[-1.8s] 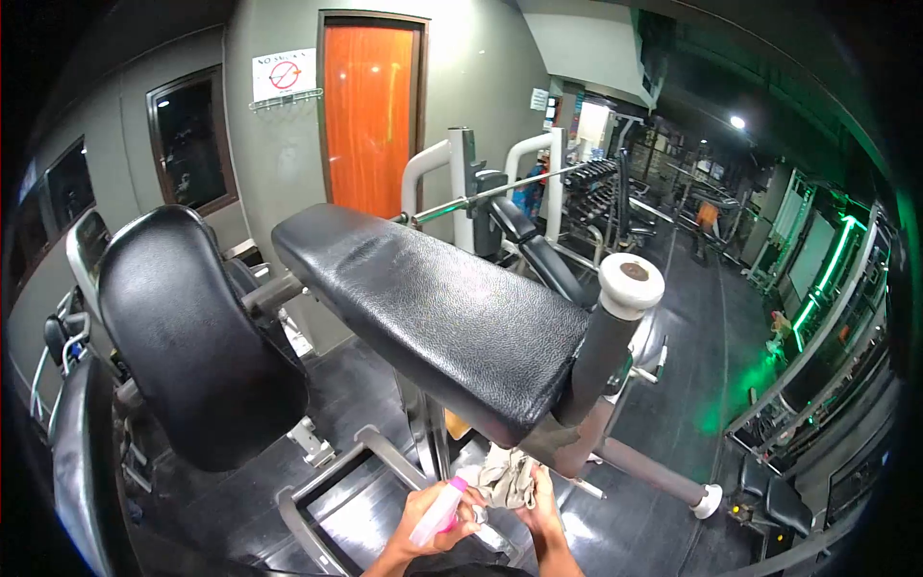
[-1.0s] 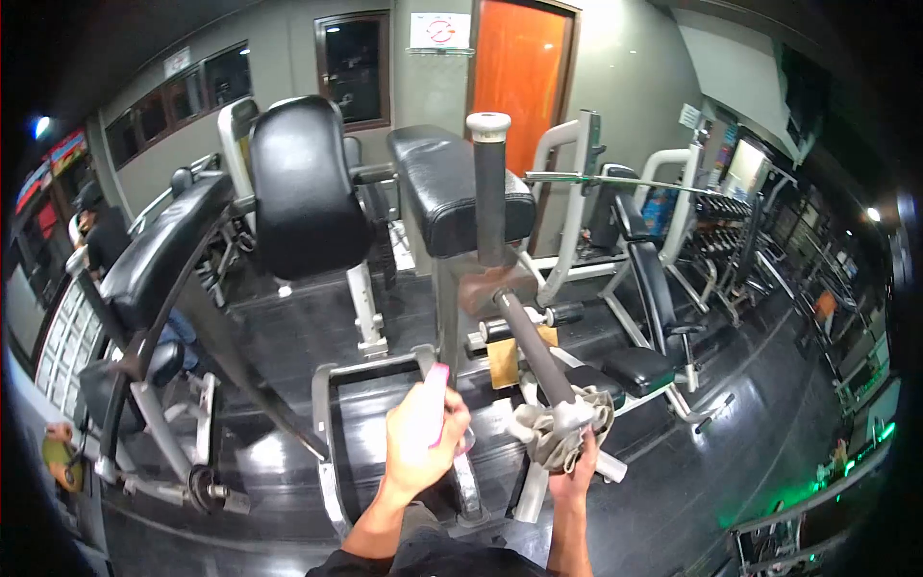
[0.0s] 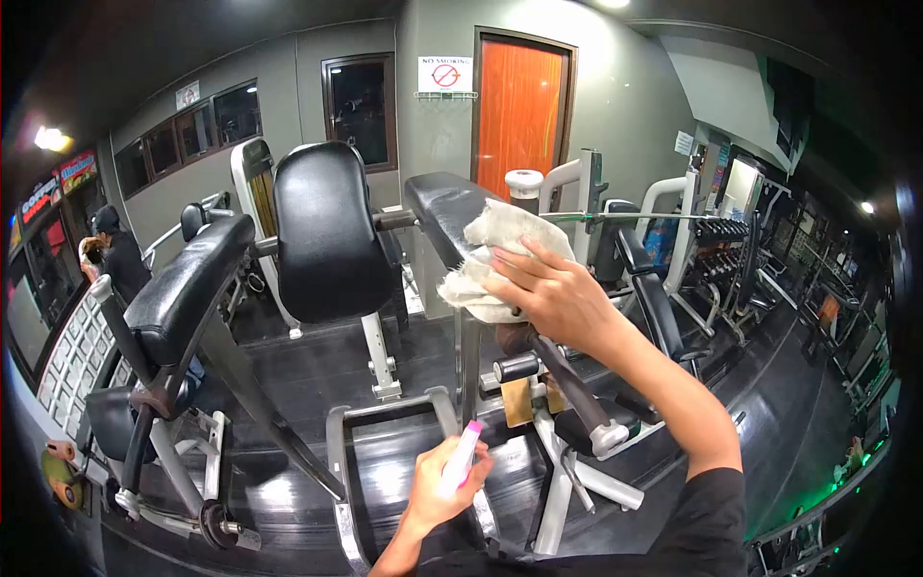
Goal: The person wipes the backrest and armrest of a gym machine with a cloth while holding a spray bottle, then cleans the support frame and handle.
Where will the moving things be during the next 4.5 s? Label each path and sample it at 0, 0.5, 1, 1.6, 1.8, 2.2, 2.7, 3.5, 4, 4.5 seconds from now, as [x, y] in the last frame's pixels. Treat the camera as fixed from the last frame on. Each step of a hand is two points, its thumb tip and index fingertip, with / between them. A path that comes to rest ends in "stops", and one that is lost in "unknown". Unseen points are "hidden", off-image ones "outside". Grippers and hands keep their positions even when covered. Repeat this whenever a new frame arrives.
pink and white spray bottle: [461, 460] [440, 488] [445, 486] [437, 479] [435, 482] [428, 482] [448, 489] [448, 501] [448, 505] [441, 514]
off-white cleaning cloth: [502, 257] [530, 277] [505, 298] [486, 284] [510, 292] [623, 229] [558, 288] [582, 269] [508, 274] [548, 177]
left hand: [490, 458]/[482, 445] [467, 487]/[463, 478] [470, 484]/[466, 474] [462, 480]/[459, 471] [457, 481]/[454, 472] [451, 480]/[446, 471] [470, 485]/[468, 476] [467, 492]/[465, 484] [471, 499]/[468, 488] [462, 506]/[458, 496]
right hand: [518, 293]/[495, 278] [571, 263]/[531, 233] [525, 319]/[498, 306] [503, 312]/[482, 298] [520, 326]/[503, 314] [635, 241]/[647, 217] [570, 309]/[558, 275] [595, 277]/[591, 244] [500, 325]/[492, 308] [582, 182]/[567, 137]

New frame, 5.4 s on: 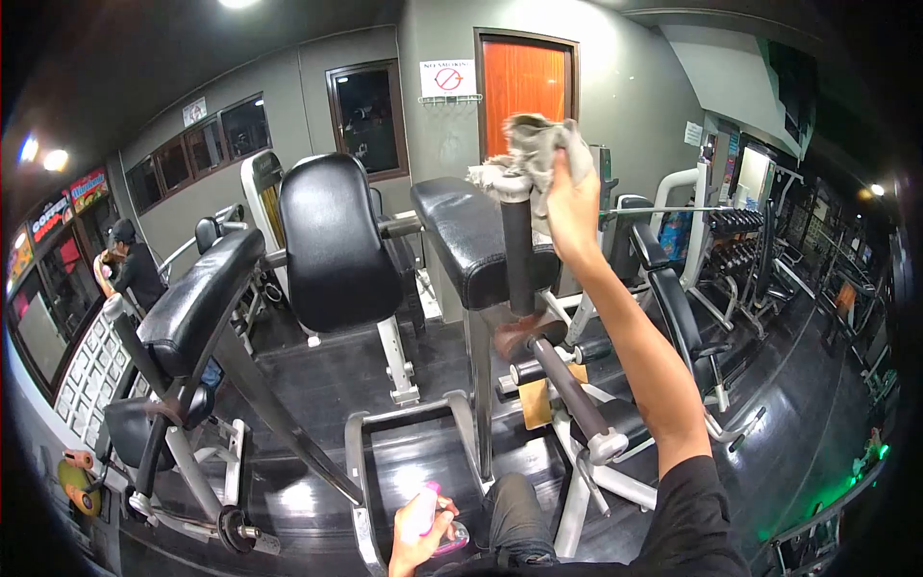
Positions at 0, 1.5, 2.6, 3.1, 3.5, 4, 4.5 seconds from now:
off-white cleaning cloth: [539, 162] [481, 343] [588, 345] [596, 367] [561, 360] [490, 391] [521, 411]
right hand: [548, 148]/[547, 127] [523, 353]/[479, 340] [567, 358]/[592, 333] [604, 366]/[611, 348] [565, 387]/[564, 365] [532, 363]/[509, 354] [541, 388]/[518, 377]

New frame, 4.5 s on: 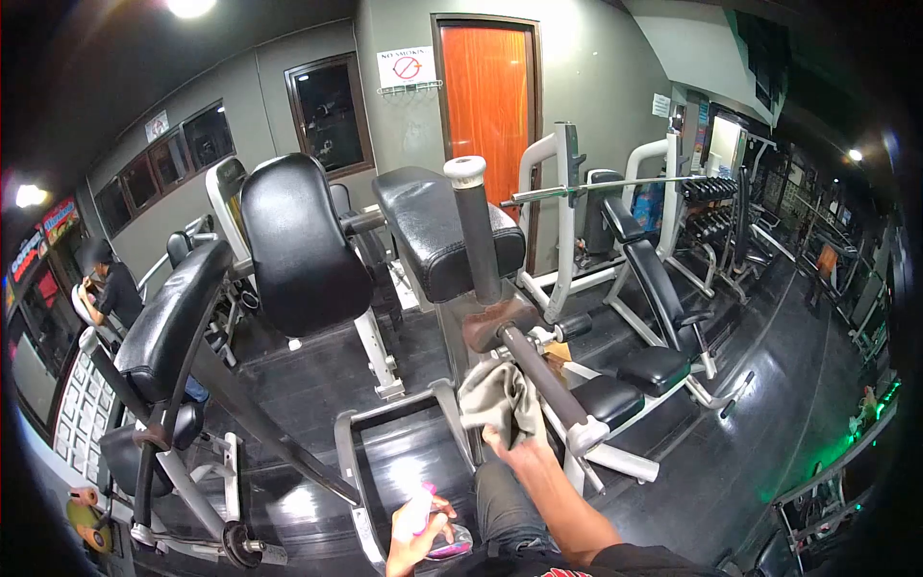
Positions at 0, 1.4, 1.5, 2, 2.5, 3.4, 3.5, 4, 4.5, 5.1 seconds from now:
off-white cleaning cloth: [499, 401] [612, 346] [606, 315] [553, 398] [500, 330] [523, 281] [529, 281] [437, 275] [422, 208] [475, 309]
right hand: [517, 376]/[493, 367] [642, 315]/[616, 298] [627, 299]/[612, 277] [592, 390]/[544, 372] [534, 349]/[501, 319] [543, 296]/[529, 272] [554, 284]/[541, 266] [465, 309]/[451, 301] [455, 227]/[447, 219] [516, 319]/[495, 310]

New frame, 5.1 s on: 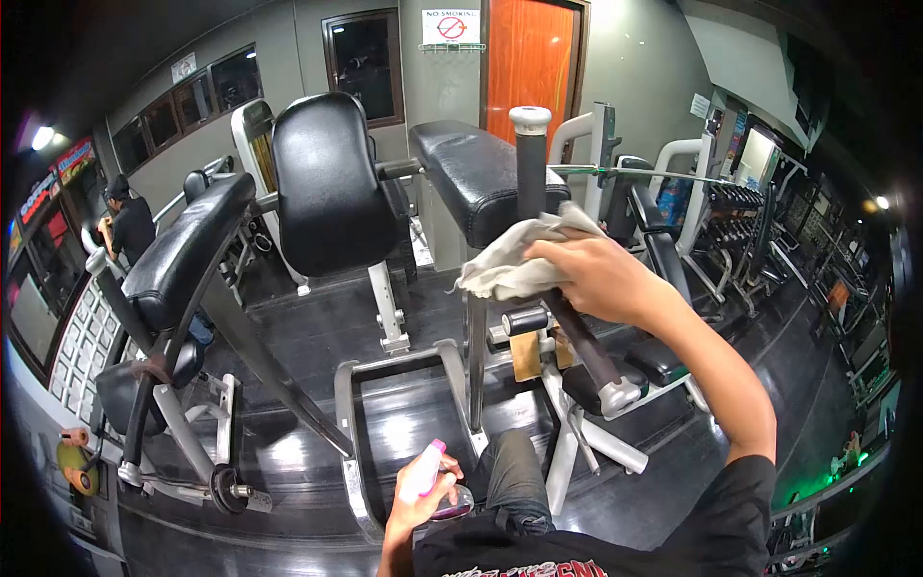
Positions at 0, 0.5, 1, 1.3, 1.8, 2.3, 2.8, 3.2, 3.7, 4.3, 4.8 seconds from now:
pink and white spray bottle: [431, 480] [407, 494] [427, 536] outside outside outside [173, 533] [138, 450] [122, 375] [134, 329] [143, 307]
off-white cleaning cloth: [522, 255] [601, 432] [551, 474] [543, 524] outside outside [273, 537] [205, 470] [176, 433] [161, 399] [166, 389]
left hand: [453, 474]/[453, 462] [428, 489]/[414, 460] [452, 536]/[442, 519] outside/[437, 569] outside outside [182, 533]/[178, 523] [145, 449]/[144, 440] [126, 373]/[126, 362] [135, 324]/[140, 303] [146, 296]/[147, 274]
right hand: [562, 271]/[543, 259] [632, 404]/[603, 397] [582, 456]/[551, 450] [575, 509]/[555, 503] [513, 567]/[484, 559] outside [290, 539]/[278, 523] [208, 468]/[216, 454] [176, 433]/[184, 421] [160, 401]/[167, 390] [163, 392]/[173, 379]

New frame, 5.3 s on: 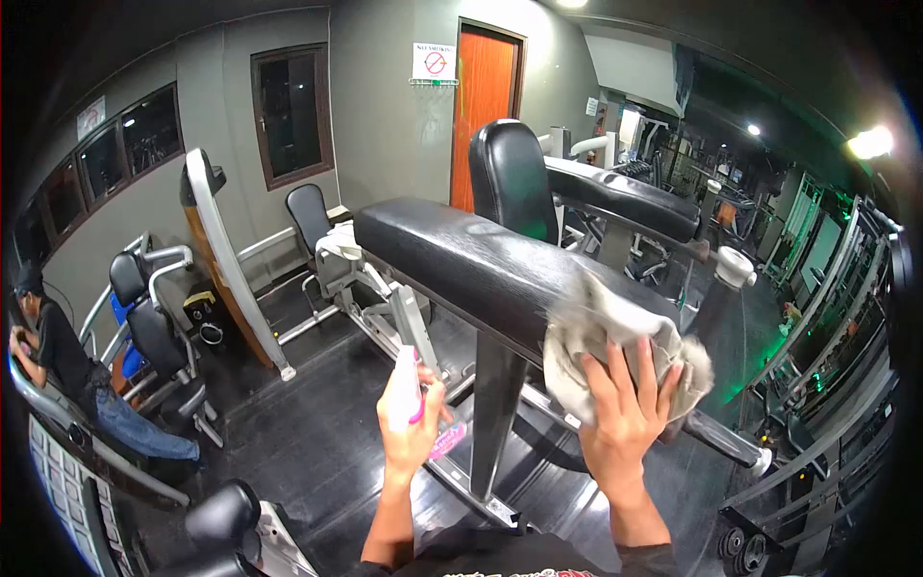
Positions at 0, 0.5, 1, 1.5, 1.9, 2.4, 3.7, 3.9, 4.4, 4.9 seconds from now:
pink and white spray bottle: [420, 404] [358, 390] [352, 401] [421, 403] [407, 401] [355, 409] [504, 453] [509, 453] [466, 445] [407, 422]
off-white cleaning cloth: [620, 351] [409, 258] [374, 238] [593, 335] [629, 386] [390, 285] [714, 396] [683, 408] [758, 353] [466, 167]
left hand: [438, 381]/[414, 344] [377, 373]/[368, 350] [368, 383]/[365, 371] [439, 393]/[436, 378] [426, 391]/[423, 379] [372, 396]/[368, 384] [533, 454]/[528, 442] [538, 454]/[535, 442] [493, 443]/[491, 432] [434, 422]/[431, 407]
right hand: [600, 395]/[597, 367] [391, 282]/[386, 247] [365, 273]/[367, 261] [579, 382]/[568, 349] [575, 405]/[587, 400] [388, 298]/[384, 275] [701, 437]/[720, 397] [650, 442]/[668, 391] [775, 366]/[790, 340] [468, 127]/[459, 135]

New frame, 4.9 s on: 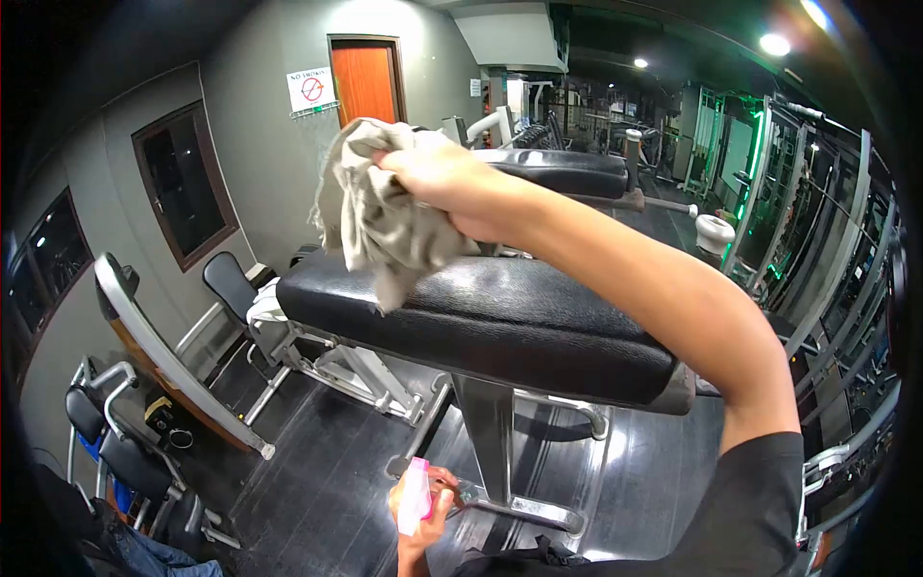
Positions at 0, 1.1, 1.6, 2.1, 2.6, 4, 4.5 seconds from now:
pink and white spray bottle: [423, 496] [439, 476] [445, 483] [463, 486] [480, 504] outside outside
off-white cleaning cloth: [387, 206] [363, 273] [470, 260] [569, 266] [609, 283] [464, 391] [489, 431]
left hand: [449, 485]/[439, 471] [467, 465]/[460, 455] [471, 474]/[465, 465] [489, 479]/[483, 467] [509, 493]/[505, 486] outside outside/[526, 572]
right hand: [376, 157]/[368, 169] [415, 263]/[368, 255] [524, 256]/[478, 245] [620, 281]/[573, 258] [654, 298]/[623, 273] [469, 425]/[458, 412] [481, 468]/[480, 458]

